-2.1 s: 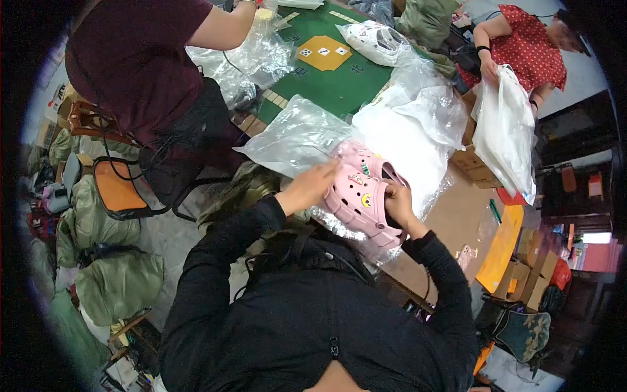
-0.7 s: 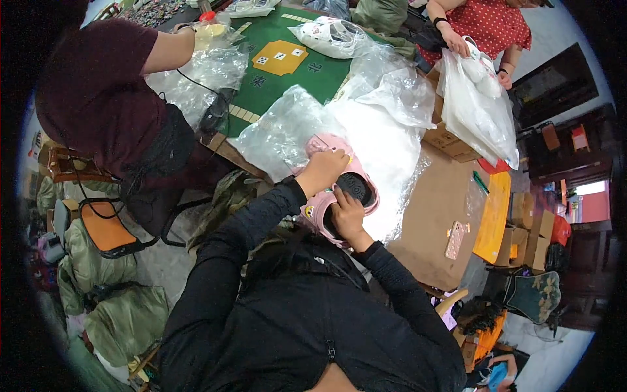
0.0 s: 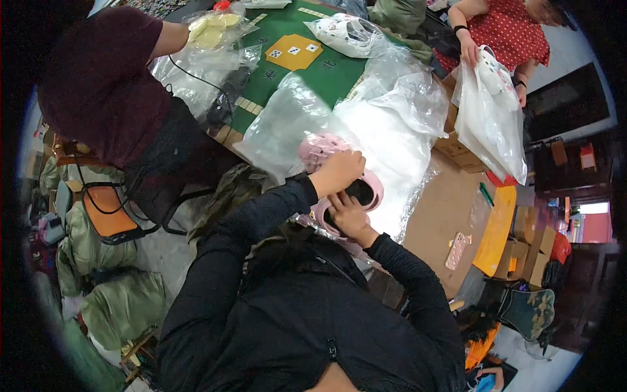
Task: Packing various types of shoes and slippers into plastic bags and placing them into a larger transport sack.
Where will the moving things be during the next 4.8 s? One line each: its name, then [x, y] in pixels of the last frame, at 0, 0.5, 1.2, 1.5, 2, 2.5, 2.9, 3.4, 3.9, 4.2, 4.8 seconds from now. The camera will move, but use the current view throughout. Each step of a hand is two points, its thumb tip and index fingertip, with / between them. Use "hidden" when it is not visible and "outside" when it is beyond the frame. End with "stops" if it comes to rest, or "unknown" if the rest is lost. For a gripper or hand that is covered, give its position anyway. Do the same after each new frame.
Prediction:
pair of pink clogs: [339, 181] [334, 156] [342, 125] [333, 124] [335, 106] [339, 99] [326, 100] [345, 91] [334, 75] [320, 36] [323, 43]
translucent plastic shoe bag: [294, 132] [325, 120] [334, 94] [328, 96] [335, 98] [337, 99] [327, 95] [335, 100] [327, 85] [319, 39] [324, 46]
left hand: [351, 170]/[353, 165] [349, 189]/[354, 169] [305, 150]/[311, 139] [305, 148]/[315, 134] [294, 130]/[295, 118] [299, 140]/[294, 131] [282, 110]/[279, 110] [325, 105]/[321, 93] [342, 121]/[335, 111] [308, 101]/[318, 76] [282, 155]/[285, 146]
right hand: [334, 212]/[335, 204] [346, 178]/[344, 176] [354, 140]/[352, 134] [350, 137]/[350, 134] [351, 126]/[350, 118] [353, 114]/[354, 105] [343, 132]/[355, 104] [343, 127]/[332, 75] [349, 125]/[341, 84] [337, 56]/[331, 36] [351, 56]/[346, 45]

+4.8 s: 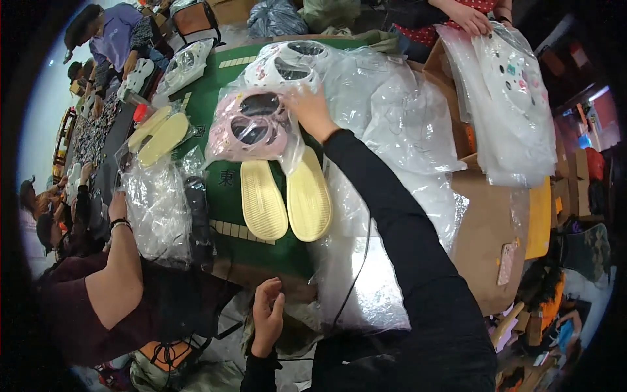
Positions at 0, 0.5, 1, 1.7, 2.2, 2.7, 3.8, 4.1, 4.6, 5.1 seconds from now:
frosted bag with slipper print: [411, 122] [394, 156] [373, 293] [381, 300] [389, 339] [389, 339] [389, 339] [389, 339] [389, 339] [411, 327]
left hand: [281, 296]/[279, 284] [305, 240]/[303, 217] [315, 234]/[312, 214] [306, 215]/[302, 212] [264, 186]/[252, 177] [222, 172]/[211, 163] [396, 291]/[389, 266] [434, 303]/[427, 294] [450, 325]/[448, 330] [327, 266]/[283, 251]
right hand: [297, 107]/[283, 97] [408, 157]/[396, 141] [356, 325]/[342, 311] [440, 194]/[448, 190] [273, 332]/[280, 331] outside [385, 198]/[374, 199] [377, 162]/[387, 154] [393, 145]/[401, 146] [397, 254]/[399, 248]

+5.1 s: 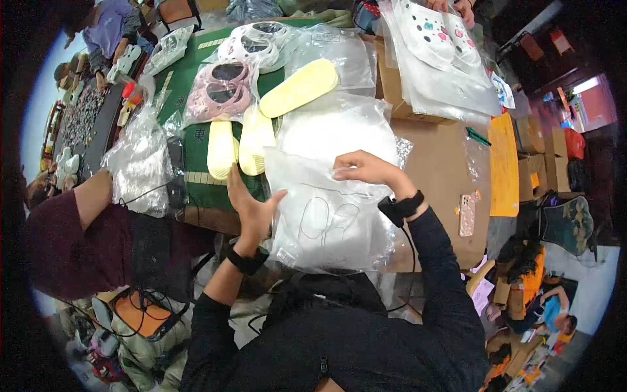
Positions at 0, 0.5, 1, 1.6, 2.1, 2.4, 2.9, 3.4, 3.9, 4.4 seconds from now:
frosted bag with slipper print: [328, 214] [296, 209] [274, 211] [282, 182] [300, 198] [294, 191] [288, 109] outside [322, 44] [320, 65]
plain frosted plastic bag: [338, 125] [339, 129] [436, 151] [331, 246] [311, 201] [304, 194] [303, 115] outside [324, 47] [321, 68]
pair of yellow slippers: [299, 87] [299, 87] [299, 87] [299, 87] [299, 87] [299, 87] [304, 88] [307, 89] [288, 97] [226, 132]
left hand: [273, 187]/[235, 168] [246, 204]/[252, 199] [228, 192]/[236, 186] [281, 167]/[284, 156] [279, 159]/[283, 154] [275, 167]/[281, 168] [231, 109]/[246, 106] [301, 130]/[287, 93] [286, 138]/[275, 125] [226, 234]/[246, 197]
right hand: [335, 178]/[339, 175] [384, 129]/[389, 128] [497, 171]/[512, 139] [366, 157]/[349, 154] [340, 128]/[340, 125] [333, 144]/[330, 116] [351, 91]/[347, 89] outside [338, 60]/[334, 54] [331, 88]/[324, 95]

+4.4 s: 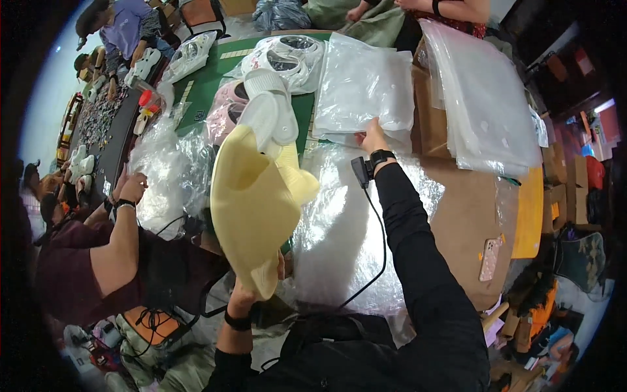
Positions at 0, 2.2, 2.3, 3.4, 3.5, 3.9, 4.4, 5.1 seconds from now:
frosted bag with slipper print: [365, 90] [379, 88] stops
plain frosted plastic bag: [365, 93] [379, 92] stops
pair of yellow slippers: [257, 201] [363, 238] [366, 236] [352, 347] [350, 345] [347, 344] [348, 350] [349, 354]
left hand: [251, 293]/[274, 246] [331, 288]/[343, 282] [332, 288]/[345, 282] [336, 268]/[340, 260] [332, 265]/[335, 257] [334, 267]/[331, 258] [334, 272]/[327, 271] [350, 277]/[347, 269]
right hand: [373, 115]/[365, 121] [352, 233]/[360, 222] [355, 231]/[363, 221] [370, 336]/[363, 327] [367, 334]/[361, 325] [367, 332]/[360, 322] [368, 337]/[361, 327] [372, 342]/[365, 335]

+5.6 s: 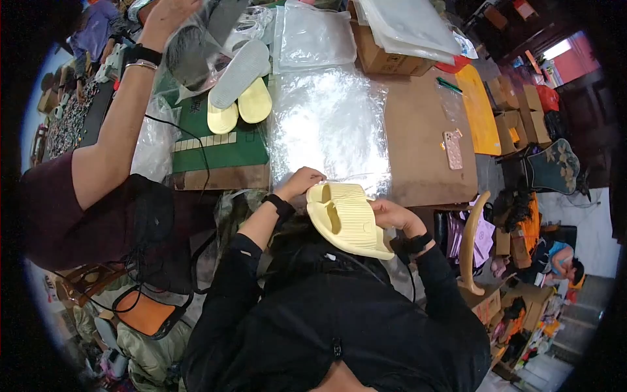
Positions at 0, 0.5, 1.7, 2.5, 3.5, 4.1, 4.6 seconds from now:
pair of yellow slippers: [347, 218] [351, 204] [317, 127] [313, 153] hidden [274, 244] [274, 244]
clear plastic bag: [329, 135] [329, 131] [320, 132] [314, 162] hidden [274, 244] [274, 244]
green woven sack: [238, 209] [238, 209] [238, 209] [236, 240] [255, 243] [275, 254] [262, 250]
left hand: [322, 177]/[324, 178] [322, 168]/[321, 165] [350, 179]/[356, 170] [271, 260]/[259, 245] [291, 290]/[287, 281] [249, 274]/[249, 274] [233, 304]/[232, 305]
right hand: [365, 223]/[355, 217] [359, 209]/[353, 204] [329, 157]/[326, 135] [313, 172]/[314, 184] [303, 275]/[295, 270] [331, 277]/[331, 273] [326, 262]/[308, 262]

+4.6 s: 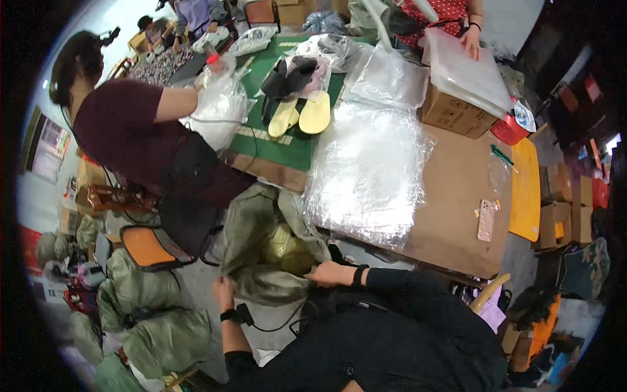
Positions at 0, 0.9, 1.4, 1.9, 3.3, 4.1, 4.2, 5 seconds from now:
pair of yellow slippers: [301, 116] [296, 119] [294, 114] [287, 105] [366, 183] [373, 176] [376, 174] [375, 240]
green woven sack: [269, 245] [266, 216] [266, 216] [266, 216] [266, 216] [266, 216] [266, 216] hidden
left hand: [222, 278]/[220, 280] [285, 143]/[277, 122] [270, 118]/[268, 115] [255, 115]/[261, 109] [347, 169]/[345, 157] [338, 218]/[343, 214] [341, 218]/[345, 213] [349, 196]/[357, 179]
right hand: [321, 282]/[305, 275] [343, 224]/[346, 209] [343, 216]/[344, 200] [341, 211]/[341, 200] [404, 193]/[393, 193] [364, 181]/[370, 179] [371, 175]/[375, 173] [388, 251]/[380, 240]

